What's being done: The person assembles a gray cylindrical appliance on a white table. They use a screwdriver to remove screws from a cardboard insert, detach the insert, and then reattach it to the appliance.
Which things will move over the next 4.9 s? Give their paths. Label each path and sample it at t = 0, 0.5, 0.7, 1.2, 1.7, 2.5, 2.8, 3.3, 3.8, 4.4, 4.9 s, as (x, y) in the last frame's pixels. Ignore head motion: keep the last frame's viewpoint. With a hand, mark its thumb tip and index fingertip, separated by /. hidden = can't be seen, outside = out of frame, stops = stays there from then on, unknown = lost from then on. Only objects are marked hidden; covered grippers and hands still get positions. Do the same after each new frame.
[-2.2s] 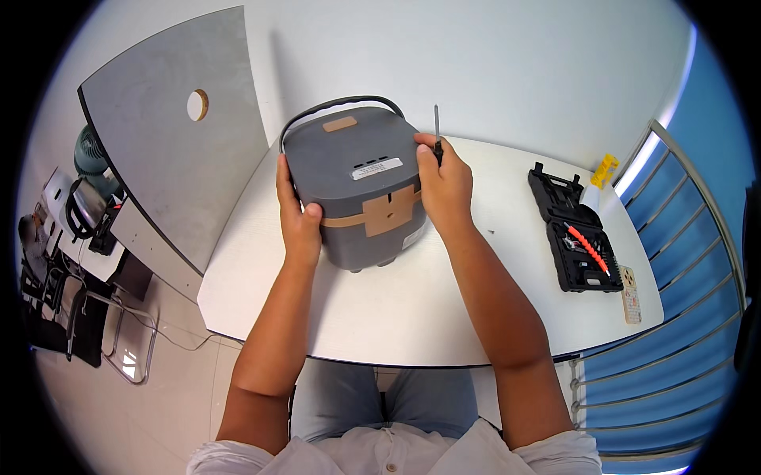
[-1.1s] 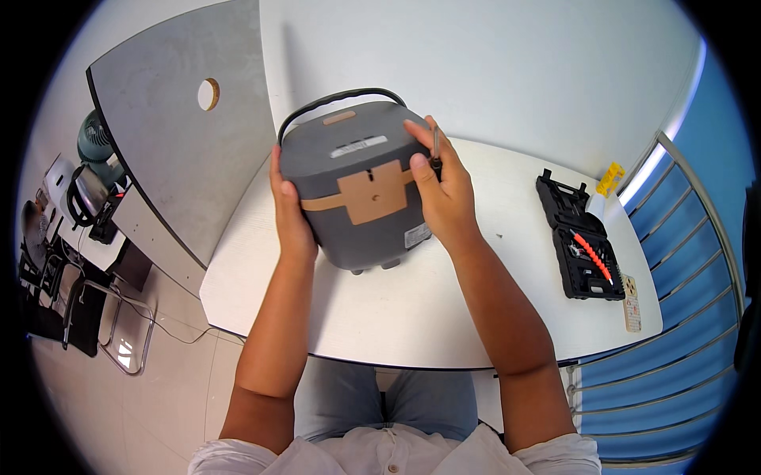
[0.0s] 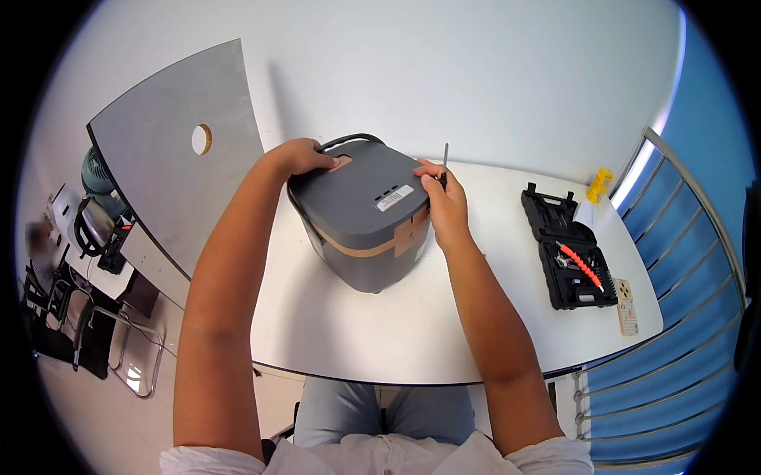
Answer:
gray rice cooker with tan trim: (364, 214) (364, 213) (360, 212) (361, 211) (362, 210) (366, 207) (365, 208) (363, 204) (364, 200) (374, 192) (372, 195)
black-handled screwdriver: (444, 176) (437, 174) (432, 173) (434, 175) (442, 175) (439, 173) (437, 173) (452, 199) (452, 203) (452, 160) (444, 159)
left hand: (336, 164)/(322, 162) (340, 165)/(323, 160) (334, 166)/(313, 168) (346, 153)/(320, 160) (329, 122)/(315, 125) (350, 178)/(347, 158) (385, 235)/(369, 189) (375, 245)/(387, 212) (379, 245)/(383, 205) (385, 233)/(307, 173) (359, 221)/(292, 178)
right hand: (426, 177)/(416, 173) (421, 174)/(415, 168) (418, 174)/(412, 168) (421, 175)/(417, 166) (429, 171)/(426, 158) (424, 174)/(426, 156) (423, 177)/(425, 153) (441, 192)/(433, 170) (436, 210)/(432, 182) (441, 159)/(435, 143) (432, 160)/(427, 157)

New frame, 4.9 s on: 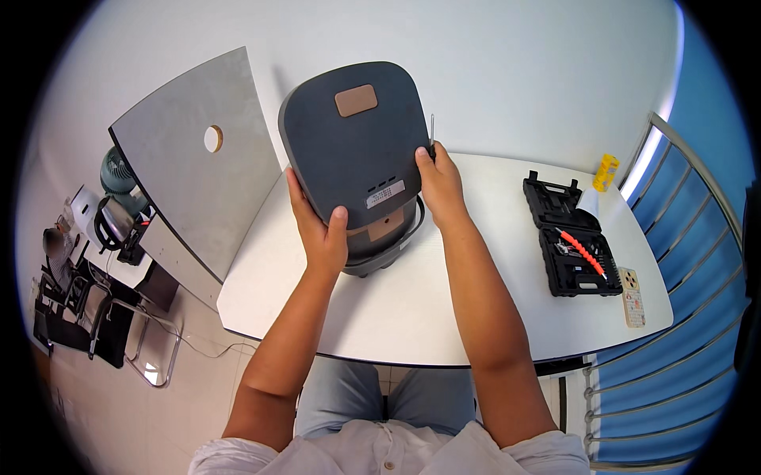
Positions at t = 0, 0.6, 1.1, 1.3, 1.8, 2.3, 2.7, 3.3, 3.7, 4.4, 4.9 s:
gray rice cooker with tan trim: (361, 183) (369, 184) (369, 183) (362, 182) (354, 185) (343, 179) (344, 186) (351, 195) (348, 198) (338, 199) (347, 187)
black-handled screwdriver: (433, 147) (450, 149) (456, 145) (452, 145) (443, 143) (427, 135) (434, 136) (436, 139) (432, 169) (420, 163) (435, 157)
left hand: (345, 205)/(288, 170) (262, 118)/(252, 87) (298, 203)/(306, 185) (294, 204)/(306, 184) (360, 244)/(304, 178) (320, 217)/(300, 174) (308, 226)/(281, 176) (311, 217)/(291, 173) (307, 210)/(290, 175) (272, 208)/(284, 169) (287, 213)/(308, 178)
right hand: (420, 149)/(417, 147) (440, 144)/(429, 140) (446, 142)/(434, 138) (440, 139)/(430, 140) (428, 136)/(424, 146) (406, 132)/(408, 140) (417, 137)/(420, 132) (419, 145)/(418, 141) (430, 162)/(414, 154) (410, 163)/(404, 155) (418, 157)/(418, 141)

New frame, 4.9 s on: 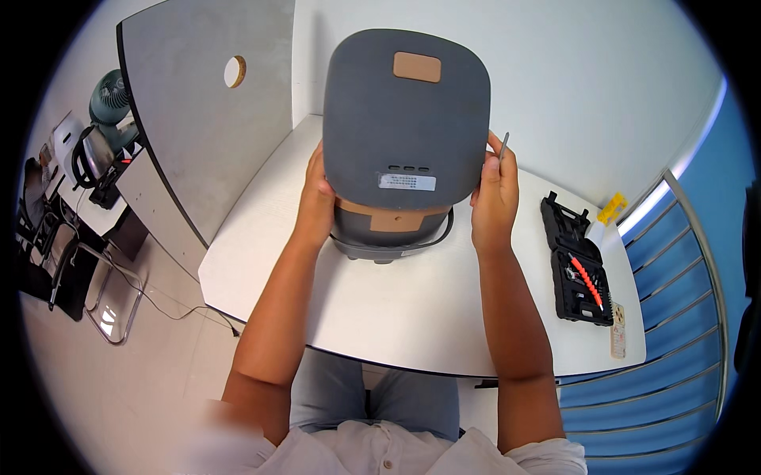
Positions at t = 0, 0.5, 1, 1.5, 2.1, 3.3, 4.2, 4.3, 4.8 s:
gray rice cooker with tan trim: (402, 166) (417, 165) (414, 160) (415, 160) (404, 180) (399, 181) (401, 191) (397, 192) (388, 198)
black-handled screwdriver: (501, 159) (504, 184) (504, 174) (507, 147) (467, 142) (475, 230) (497, 242) stops
left hand: (323, 180)/(341, 142) (353, 183)/(366, 173) (361, 185)/(371, 170) (372, 204)/(337, 139) (370, 181)/(377, 146) (321, 173)/(322, 150) (325, 165)/(340, 153) (315, 161)/(339, 157) (298, 155)/(335, 156)
right hand: (486, 155)/(483, 137) (486, 170)/(480, 164) (497, 151)/(485, 149) (488, 142)/(499, 132) (459, 143)/(464, 142) (471, 230)/(474, 212) (424, 232)/(478, 178) (421, 239)/(473, 181) (412, 251)/(451, 192)

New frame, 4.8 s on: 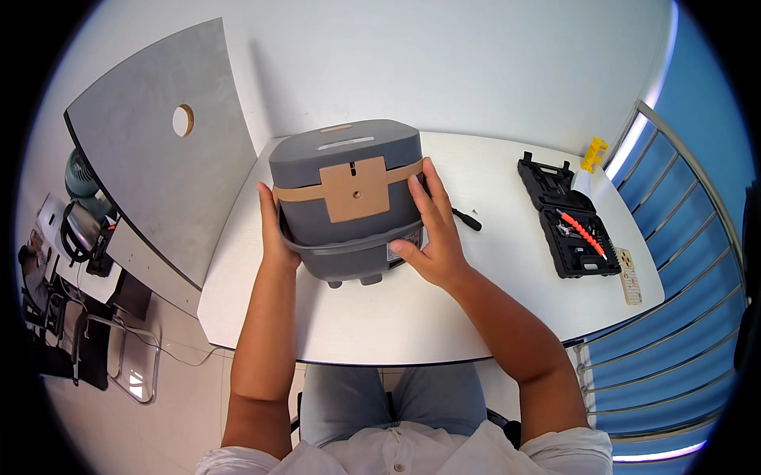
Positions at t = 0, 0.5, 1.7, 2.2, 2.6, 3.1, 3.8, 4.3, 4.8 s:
black-handled screwdriver: (461, 216) (461, 216) (461, 216) (461, 216) (454, 213) (395, 215) (266, 233) (311, 253) (332, 263)
left hand: (256, 181)/(295, 173) (264, 190)/(284, 161) (286, 204)/(277, 151) (289, 216)/(279, 155) (329, 218)/(308, 179) (292, 205)/(284, 170) (272, 184)/(289, 157) unknown
right hand: (386, 247)/(408, 178) (405, 235)/(421, 174) (394, 238)/(423, 177) (458, 200)/(466, 187) (460, 218)/(462, 215) (425, 235)/(430, 227) (430, 221)/(430, 211) (424, 247)/(435, 253) (406, 256)/(408, 243)

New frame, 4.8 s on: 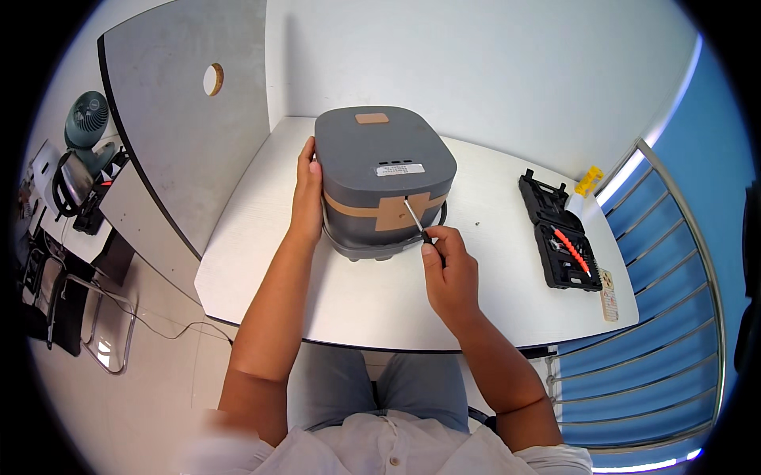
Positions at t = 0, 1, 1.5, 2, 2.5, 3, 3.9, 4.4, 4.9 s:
black-handled screwdriver: (426, 237) (449, 204) (449, 204) (450, 198) (448, 239) (429, 243) (415, 243) stops
right hand: (424, 248)/(427, 236) (452, 210)/(446, 201) (451, 211)/(445, 201) (449, 207)/(443, 199) (442, 258)/(441, 243) (419, 256)/(422, 239) (410, 252)/(409, 237) (416, 252)/(410, 238) (418, 254)/(411, 239)

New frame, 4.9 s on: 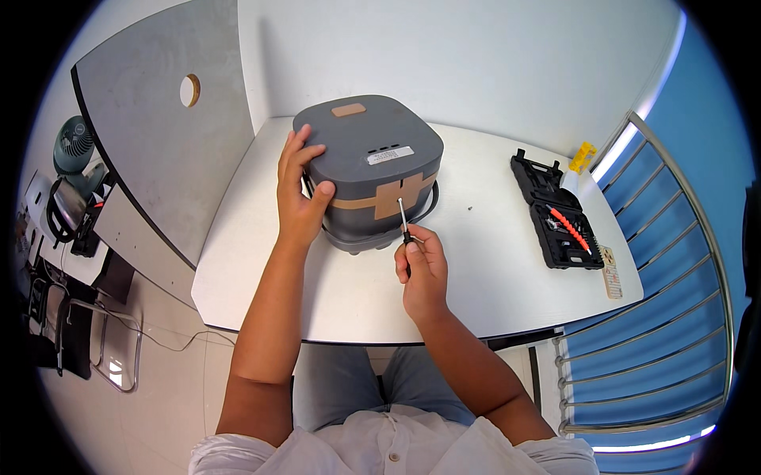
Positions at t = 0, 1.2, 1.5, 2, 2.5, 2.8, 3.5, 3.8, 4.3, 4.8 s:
black-handled screwdriver: (407, 235) (421, 230) (412, 227) (404, 230) (392, 229) (398, 231) (412, 217) (411, 228) (420, 233) (415, 238)
left hand: (335, 182)/(322, 148) (393, 121)/(386, 96) (390, 134)/(374, 108) stops
right hand: (410, 245)/(402, 230) (420, 238)/(424, 223) (414, 240)/(418, 226) (400, 238)/(405, 225) (390, 239)/(391, 226) (394, 238)/(395, 227) (428, 235)/(421, 219) (407, 237)/(411, 220) (411, 237)/(410, 232) (416, 242)/(415, 238)

